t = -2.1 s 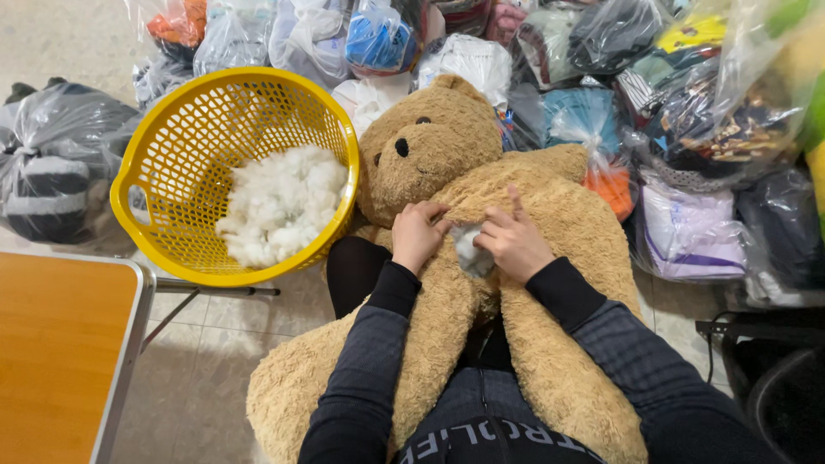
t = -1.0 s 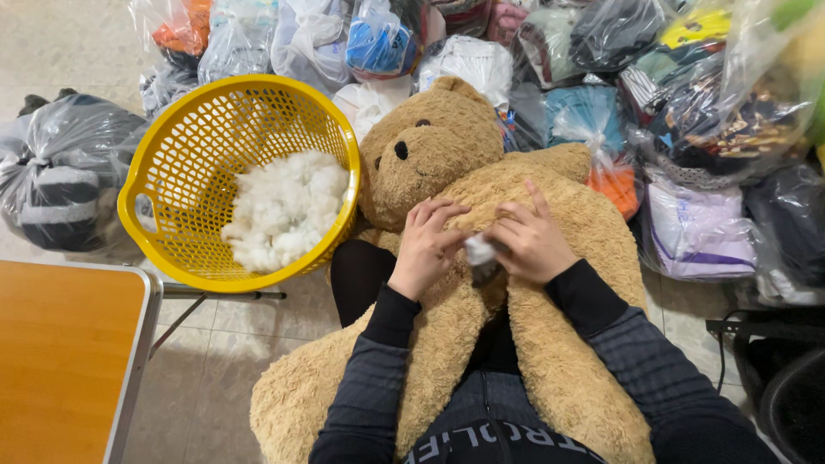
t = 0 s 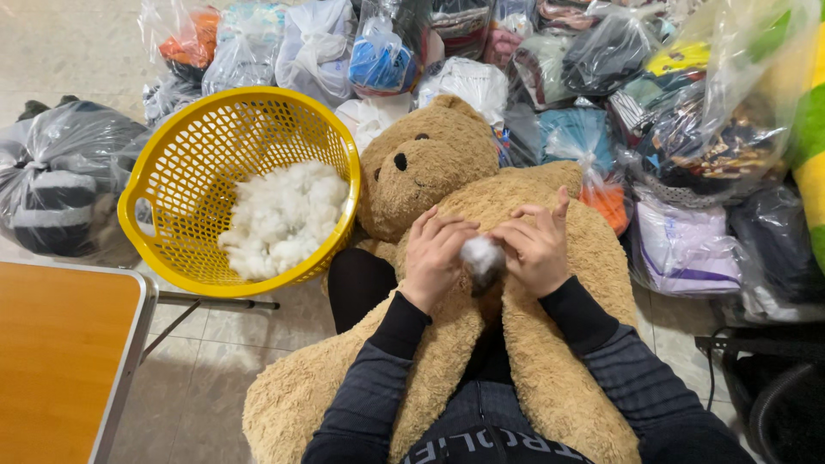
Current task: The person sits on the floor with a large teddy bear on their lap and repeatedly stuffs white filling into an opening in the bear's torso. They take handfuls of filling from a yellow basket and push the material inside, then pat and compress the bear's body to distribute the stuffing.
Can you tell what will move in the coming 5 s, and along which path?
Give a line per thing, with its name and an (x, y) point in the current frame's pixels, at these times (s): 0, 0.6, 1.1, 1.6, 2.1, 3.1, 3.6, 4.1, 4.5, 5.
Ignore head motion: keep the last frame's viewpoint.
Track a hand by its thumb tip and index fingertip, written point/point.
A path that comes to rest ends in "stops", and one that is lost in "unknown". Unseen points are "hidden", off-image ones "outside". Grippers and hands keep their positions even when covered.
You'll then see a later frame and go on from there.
clump of white stuffing: (480, 253) (484, 230) (458, 229) (481, 232) (433, 204) hidden hidden hidden hidden hidden
left hand: (456, 244)/(474, 234) (472, 237)/(488, 203) (437, 233)/(435, 210) (496, 263)/(486, 207) (436, 212)/(420, 198) (443, 227)/(438, 216) (479, 257)/(481, 235) (447, 249)/(462, 235) (462, 248)/(459, 233) (458, 245)/(460, 236)
right hand: (495, 234)/(490, 231) (494, 219)/(486, 212) (487, 245)/(471, 212) (481, 235)/(479, 220) (489, 243)/(478, 216) (490, 233)/(475, 220) (490, 224)/(484, 216) (483, 237)/(477, 219) (497, 222)/(502, 225) (479, 225)/(487, 230)

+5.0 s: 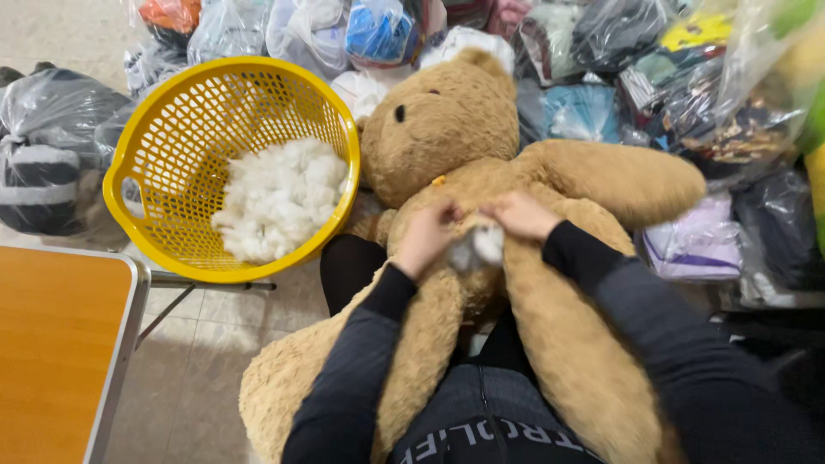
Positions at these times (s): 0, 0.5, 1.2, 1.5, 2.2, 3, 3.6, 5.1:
clump of white stuffing: hidden hidden hidden (478, 231) (484, 220) (480, 225) (497, 236) (501, 214)
left hand: (458, 228)/(459, 218) (460, 206)/(461, 184) (461, 209)/(463, 186) (464, 213)/(465, 187) (476, 223)/(479, 211) (444, 206)/(453, 195) (479, 238)/(493, 226) (492, 254)/(518, 209)
right hand: (480, 208)/(487, 213) (476, 206)/(486, 190) (491, 239)/(490, 234) (491, 220)/(486, 224) (496, 203)/(494, 197) (500, 194)/(526, 198) (496, 188)/(515, 188) (501, 196)/(501, 199)

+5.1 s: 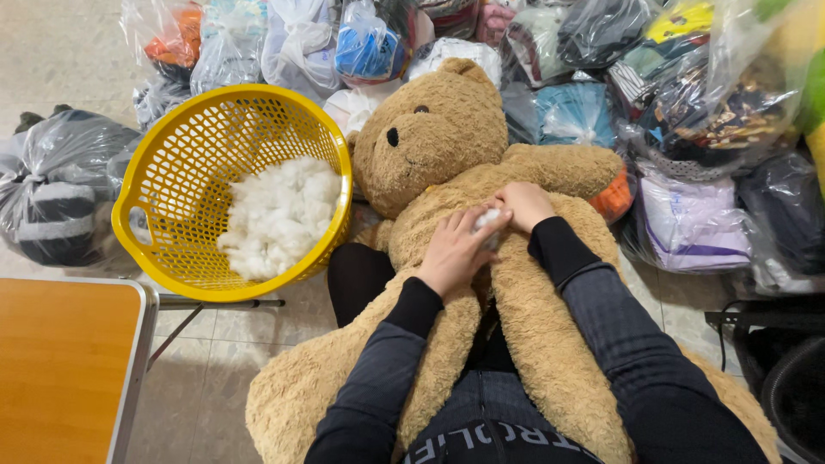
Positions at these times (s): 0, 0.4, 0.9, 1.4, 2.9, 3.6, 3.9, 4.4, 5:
clump of white stuffing: (490, 222) (489, 232) (465, 227) (488, 233) hidden hidden hidden hidden hidden
left hand: (485, 262)/(505, 216) (487, 241)/(479, 230) (443, 235)/(447, 213) (477, 241)/(484, 230) (345, 199)/(292, 208) (485, 251)/(488, 230) (473, 255)/(476, 232) (467, 232)/(463, 228) (460, 237)/(457, 237)
right hand: (492, 204)/(493, 207) (494, 205)/(499, 212) (487, 207)/(491, 210) (485, 211)/(490, 207) (480, 211)/(492, 207) (485, 208)/(494, 203) (488, 243)/(498, 232) (485, 234)/(492, 224) (479, 244)/(480, 242)

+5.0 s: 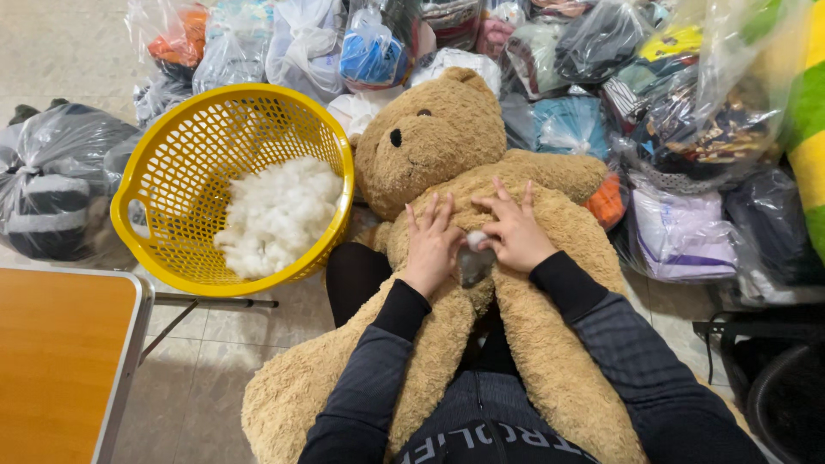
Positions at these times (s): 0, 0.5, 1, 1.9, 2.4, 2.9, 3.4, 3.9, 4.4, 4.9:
clump of white stuffing: (476, 240) (486, 231) (478, 220) (470, 226) (465, 209) (466, 209) (319, 193) hidden hidden hidden
left hand: (463, 240)/(460, 239) (461, 250)/(460, 250) (457, 229)/(452, 224) (453, 240)/(456, 224) (462, 229)/(447, 189) (455, 227)/(461, 210) (319, 209)/(300, 191) (419, 206)/(376, 172) (448, 246)/(451, 201) (442, 241)/(444, 231)
right hand: (482, 247)/(482, 245) (485, 233)/(481, 231) (502, 212)/(499, 214) (494, 226)/(495, 229) (486, 220)/(492, 219) (492, 206)/(493, 191) (489, 208)/(492, 188) (484, 210)/(489, 187) (475, 225)/(483, 198) (470, 232)/(477, 215)

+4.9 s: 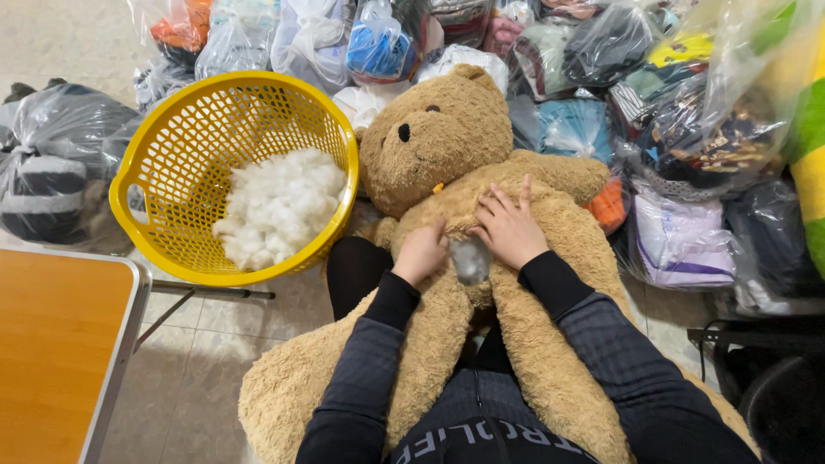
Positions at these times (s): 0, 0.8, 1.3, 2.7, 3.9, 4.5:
clump of white stuffing: hidden hidden hidden (471, 223) (501, 206) (516, 204)
left hand: (444, 238)/(445, 228) (468, 253)/(475, 236) (469, 254)/(466, 249) (452, 215)/(447, 210) (455, 236)/(456, 220) (472, 239)/(477, 225)
right hand: (472, 229)/(479, 213) (471, 212)/(483, 222) (473, 214)/(482, 213) (456, 247)/(465, 209) (492, 212)/(486, 203) (500, 216)/(501, 207)

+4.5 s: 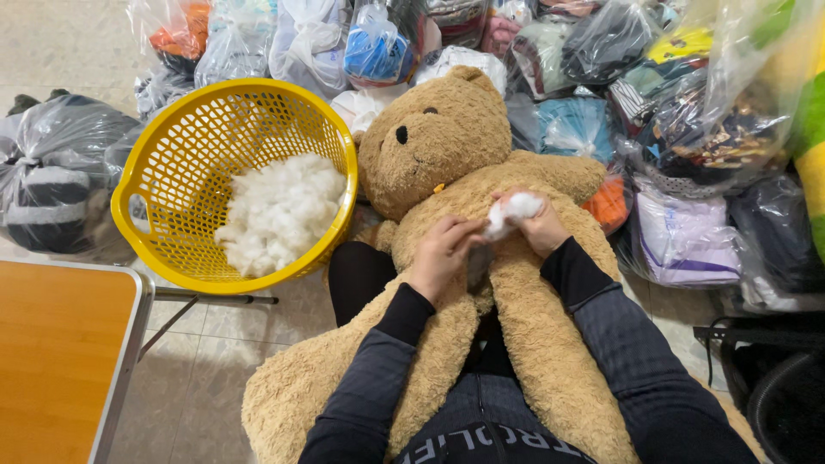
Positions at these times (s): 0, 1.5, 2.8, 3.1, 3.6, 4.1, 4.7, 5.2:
clump of white stuffing: (513, 210) (479, 206) (254, 182) stops
left hand: (474, 242)/(478, 227) (433, 218)/(438, 209) (392, 202)/(334, 196) (483, 262)/(466, 203) (461, 242)/(464, 230) (492, 260)/(494, 230) (463, 263)/(456, 264) (447, 250)/(443, 253)
right hand: (502, 218)/(502, 209) (473, 232)/(473, 205) (473, 238)/(469, 203) (482, 245)/(480, 207) (498, 234)/(489, 214) (495, 221)/(497, 225) (491, 226)/(484, 209) (461, 219)/(466, 213)

